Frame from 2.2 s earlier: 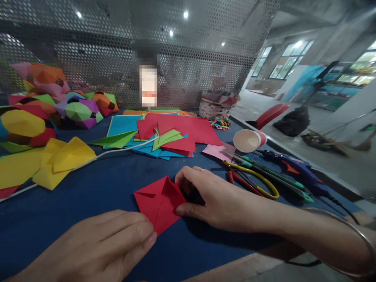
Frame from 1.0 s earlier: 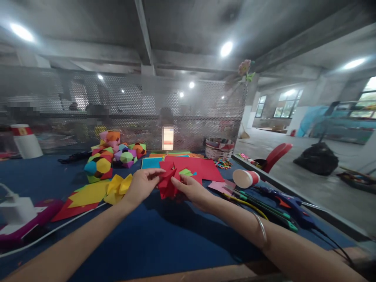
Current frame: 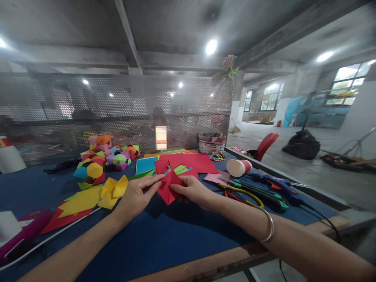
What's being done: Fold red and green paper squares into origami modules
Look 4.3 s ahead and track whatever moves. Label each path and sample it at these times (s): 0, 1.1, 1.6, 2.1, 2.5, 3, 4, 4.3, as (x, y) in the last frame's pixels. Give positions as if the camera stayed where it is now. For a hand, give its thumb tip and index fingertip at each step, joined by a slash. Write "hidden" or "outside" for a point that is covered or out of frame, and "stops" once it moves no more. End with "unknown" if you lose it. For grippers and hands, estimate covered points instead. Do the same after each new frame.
red folded origami paper: (169, 187) (170, 180) (170, 177) (168, 179) (170, 184) (170, 184) (170, 191) (170, 191)
left hand: (163, 182)/(162, 177) (164, 189)/(165, 177) (166, 189)/(163, 185) unknown
right hand: (165, 186)/(167, 191) (168, 183)/(168, 185) (170, 178)/(170, 181) (168, 181)/(169, 185) (168, 185)/(169, 187) (168, 184)/(169, 185) (165, 195)/(169, 196) (163, 196)/(168, 199)

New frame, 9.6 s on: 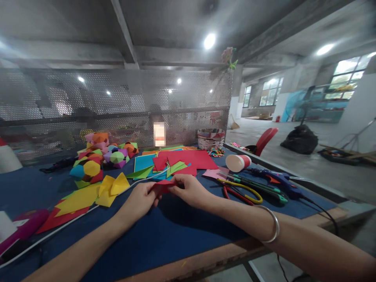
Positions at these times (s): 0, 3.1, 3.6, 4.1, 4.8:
red folded origami paper: (164, 186) (163, 188) (138, 180) (123, 188) (123, 188)
left hand: (163, 186)/(161, 190) (161, 188)/(156, 188) (137, 179)/(133, 175) (116, 171)/(110, 171) (171, 164)/(169, 159)
right hand: (162, 187)/(168, 191) (162, 189)/(165, 191) (166, 181)/(169, 182) (167, 177)/(169, 177) (165, 189)/(168, 187)

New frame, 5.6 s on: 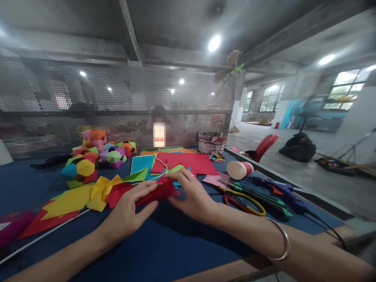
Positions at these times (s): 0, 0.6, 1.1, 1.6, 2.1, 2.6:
red paper square: (159, 192) (160, 191) (158, 203) (157, 205) (159, 209) (166, 209)
left hand: (156, 200)/(161, 186) (155, 202)/(158, 189) (154, 195)/(147, 208) (153, 198)/(137, 215) (165, 250)/(168, 201) (160, 223)/(174, 217)
right hand: (171, 195)/(162, 180) (172, 197)/(163, 201) (174, 204)/(166, 206) (172, 213)/(170, 216) (172, 213)/(171, 216) (178, 214)/(172, 218)

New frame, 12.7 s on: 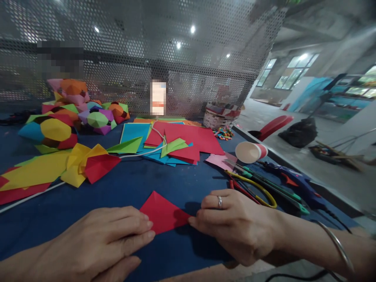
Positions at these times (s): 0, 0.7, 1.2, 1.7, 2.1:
red paper square: (162, 214) (157, 210) (149, 218) (149, 217) (152, 216)
left hand: (126, 250)/(151, 238) (130, 234)/(150, 226) (142, 210)/(144, 207) (139, 205)/(144, 195) (138, 218)/(139, 208)
right hand: (209, 237)/(190, 230) (164, 219)/(171, 213) (156, 226)/(175, 221) (164, 214)/(163, 224) (164, 218)/(173, 224)

